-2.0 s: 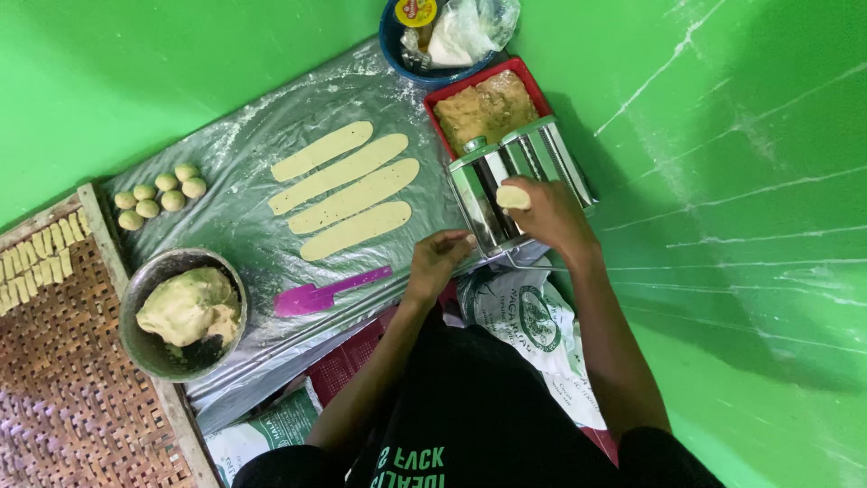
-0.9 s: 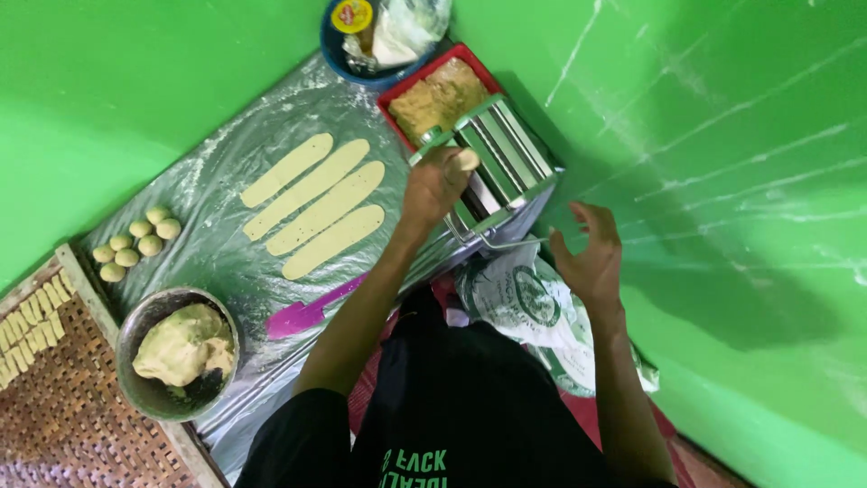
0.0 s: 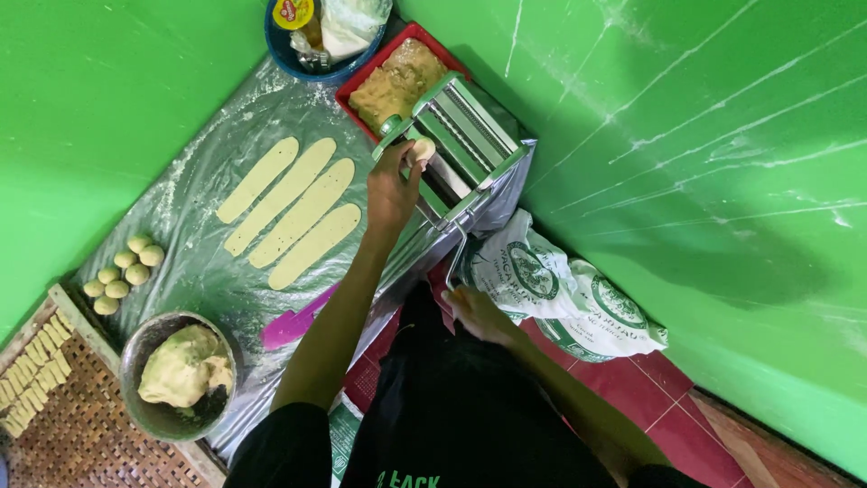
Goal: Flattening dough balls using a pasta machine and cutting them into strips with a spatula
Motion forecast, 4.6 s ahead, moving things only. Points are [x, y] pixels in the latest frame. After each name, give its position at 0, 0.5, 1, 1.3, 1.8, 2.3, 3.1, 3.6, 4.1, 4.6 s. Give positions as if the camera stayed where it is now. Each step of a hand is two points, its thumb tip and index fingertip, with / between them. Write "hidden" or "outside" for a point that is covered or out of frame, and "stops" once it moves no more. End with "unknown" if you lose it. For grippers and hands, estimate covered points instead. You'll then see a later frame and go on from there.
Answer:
pale dough piece: [423, 149] [418, 158] [423, 156] [429, 153] [433, 154] [426, 169] [422, 171] [413, 190] [410, 195] [405, 199]
pasta machine crank with orange handle: [451, 287] [486, 290] [545, 231] [535, 228] [468, 285] [481, 295] [523, 237] [456, 287] [482, 282] [523, 233]
left hand: [422, 163]/[412, 141] [416, 170]/[416, 142] [422, 170]/[418, 143] [425, 169]/[425, 141] [432, 172]/[426, 143] [403, 188]/[434, 177] [407, 197]/[405, 194] [391, 197]/[407, 190] [400, 200]/[403, 193] [390, 207]/[395, 199]
right hand: [445, 296]/[455, 313] [475, 296]/[479, 306] [528, 233]/[544, 243] [521, 230]/[531, 239] [468, 283]/[474, 303] [475, 298]/[494, 316] [521, 234]/[533, 248] [458, 287]/[472, 310] [497, 283]/[505, 304] [522, 233]/[535, 247]

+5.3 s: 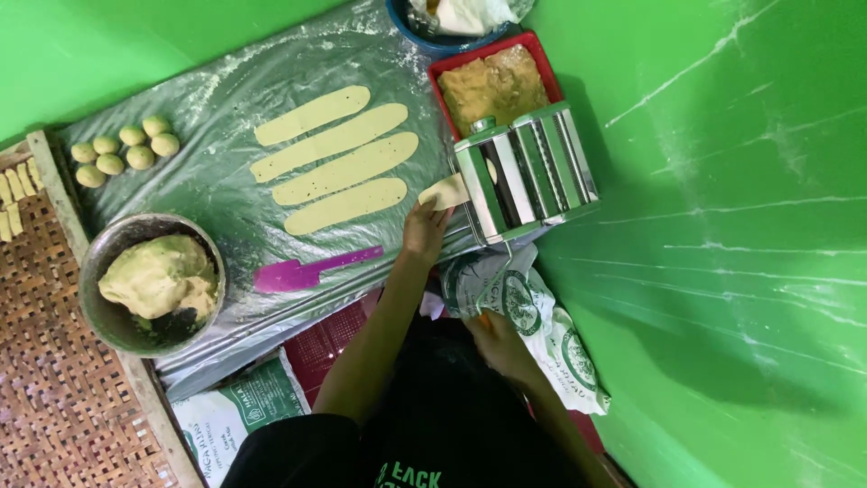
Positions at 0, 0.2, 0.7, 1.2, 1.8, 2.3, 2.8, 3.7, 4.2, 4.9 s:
pale dough piece: [446, 192] [445, 194] [442, 197] [424, 209] [408, 234] [380, 254] [391, 223] [381, 225] [379, 228] [373, 228]
pasta machine crank with orange handle: [485, 321] [527, 322] [537, 283] [509, 284] [505, 299] stops
left hand: [434, 200]/[435, 190] [436, 199]/[437, 190] [418, 202]/[422, 194] [381, 216]/[388, 209] [362, 239]/[391, 230] [324, 270]/[340, 259] [343, 235]/[352, 234] [344, 243]/[345, 248] [344, 252]/[336, 240] [339, 249]/[338, 245]
right hand: [469, 316]/[477, 335] [511, 315]/[514, 343] [518, 281]/[523, 295] [497, 292]/[506, 292] [461, 279]/[443, 292] [443, 236]/[438, 234] [442, 203]/[441, 204] [441, 198]/[446, 195] stops

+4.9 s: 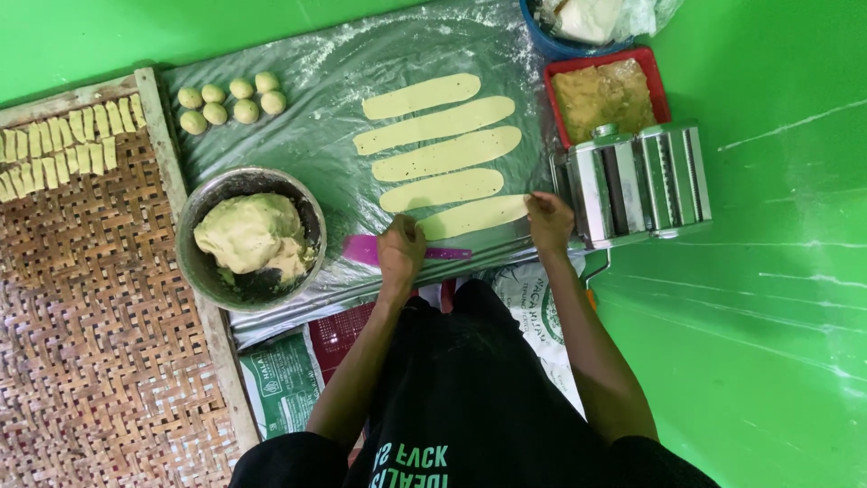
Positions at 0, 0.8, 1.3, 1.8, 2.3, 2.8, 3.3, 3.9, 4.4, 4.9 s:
pink plastic spatula: [374, 249] [374, 249] [374, 249] [464, 242] [506, 238] [537, 229] [534, 236] [529, 227] [529, 222] [541, 249]
left hand: [423, 232]/[420, 228] [444, 267]/[449, 247] [443, 266]/[447, 259] [458, 265]/[461, 268] [471, 275]/[450, 226] [468, 268]/[448, 227] [521, 241]/[525, 211] [533, 249]/[528, 209] [537, 249]/[533, 206] [527, 225]/[531, 202]
right hand: [524, 200]/[530, 194] [495, 229]/[514, 200] [467, 272]/[462, 247] [480, 275]/[480, 256] [514, 286]/[502, 285] [537, 280]/[533, 268] [536, 288]/[540, 271] [540, 277]/[543, 262] [538, 275]/[544, 262] [559, 303]/[561, 293]

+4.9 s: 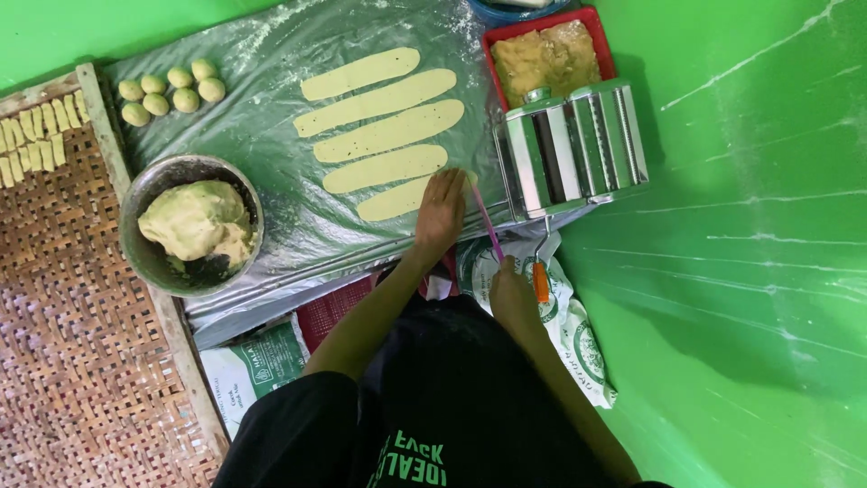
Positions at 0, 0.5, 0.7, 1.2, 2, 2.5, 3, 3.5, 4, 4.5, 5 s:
pink plastic spatula: [486, 221] [504, 247] [509, 241] [431, 217] [373, 223] [378, 250] [386, 253] [345, 246] [357, 247] [384, 228] [387, 223]
small dough scraps: [473, 178] [460, 176] [455, 176] [359, 233] [346, 214] [355, 213] [294, 251] [228, 257] [207, 251] hidden hidden
left hand: [463, 196]/[464, 172] [483, 188]/[480, 179] [453, 176]/[458, 172] [360, 229]/[362, 233] [354, 213]/[352, 208] [354, 208]/[353, 207] [293, 254]/[285, 239] [227, 260]/[229, 253] [214, 253]/[208, 241] [219, 244]/[221, 240] [260, 251]/[260, 246]
right hand: [500, 273]/[505, 263] [507, 296]/[501, 293] [509, 289]/[501, 290] [445, 267]/[439, 269] [369, 271]/[373, 267] [375, 293]/[381, 298] [387, 303]/[381, 310] [353, 298]/[350, 307] [363, 296]/[363, 301] [383, 275]/[387, 280] [384, 271]/[389, 274]

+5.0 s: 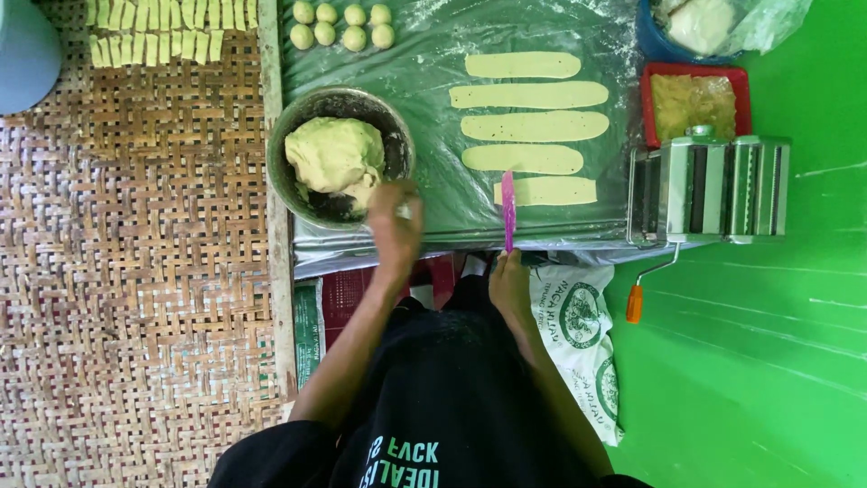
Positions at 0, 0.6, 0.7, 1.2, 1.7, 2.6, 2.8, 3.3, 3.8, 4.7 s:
pink plastic spatula: [509, 210] [507, 213] [507, 213] [506, 217] [509, 240] [516, 214] [514, 213] [516, 216] [512, 216] [514, 228]
left hand: [411, 197]/[418, 193] [497, 205]/[500, 187] [497, 207]/[501, 187] [495, 206]/[500, 187] [492, 204]/[497, 186] [490, 206]/[493, 185] [500, 207]/[502, 185] stops
right hand: [501, 255]/[499, 259] [494, 255]/[494, 261] [498, 255]/[497, 259] [501, 260]/[497, 265] [501, 281]/[503, 288] [507, 258]/[501, 263] [501, 265]/[502, 268] [506, 261]/[504, 271] [501, 269]/[506, 268] [504, 278]/[501, 287]

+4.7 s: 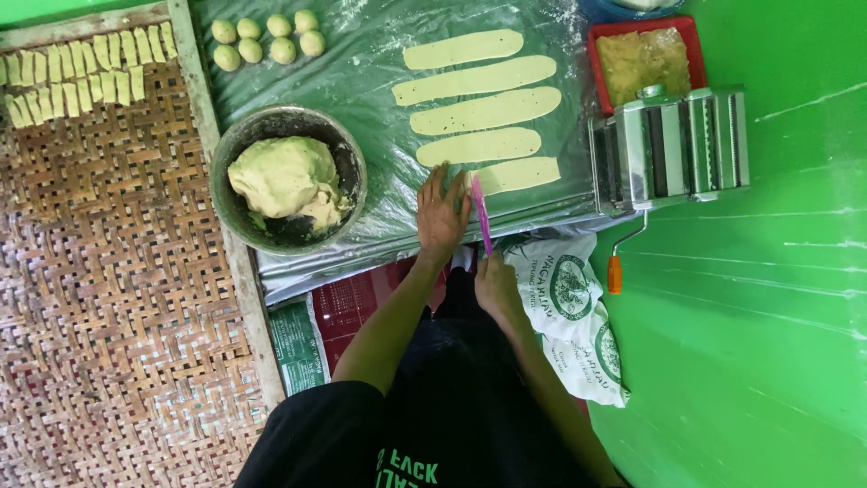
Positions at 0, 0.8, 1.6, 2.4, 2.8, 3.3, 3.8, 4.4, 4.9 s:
pink plastic spatula: [482, 214] [487, 235] [491, 197] [490, 202] [492, 207] [496, 227] [498, 237] [502, 199] [496, 200]
left hand: [468, 193]/[462, 173] [467, 195]/[463, 174] [475, 190]/[470, 172] [479, 194]/[478, 175] [474, 193]/[475, 174] [466, 193]/[470, 173] [468, 193]/[470, 174] [490, 197]/[480, 170] [486, 197]/[487, 172]
right hand: [481, 267]/[481, 276] [488, 277]/[490, 286] [492, 238]/[492, 238] [488, 244]/[488, 244] [490, 254]/[489, 251] [501, 270]/[500, 270] [502, 282]/[504, 277] [507, 240]/[507, 236] [494, 247]/[496, 241]

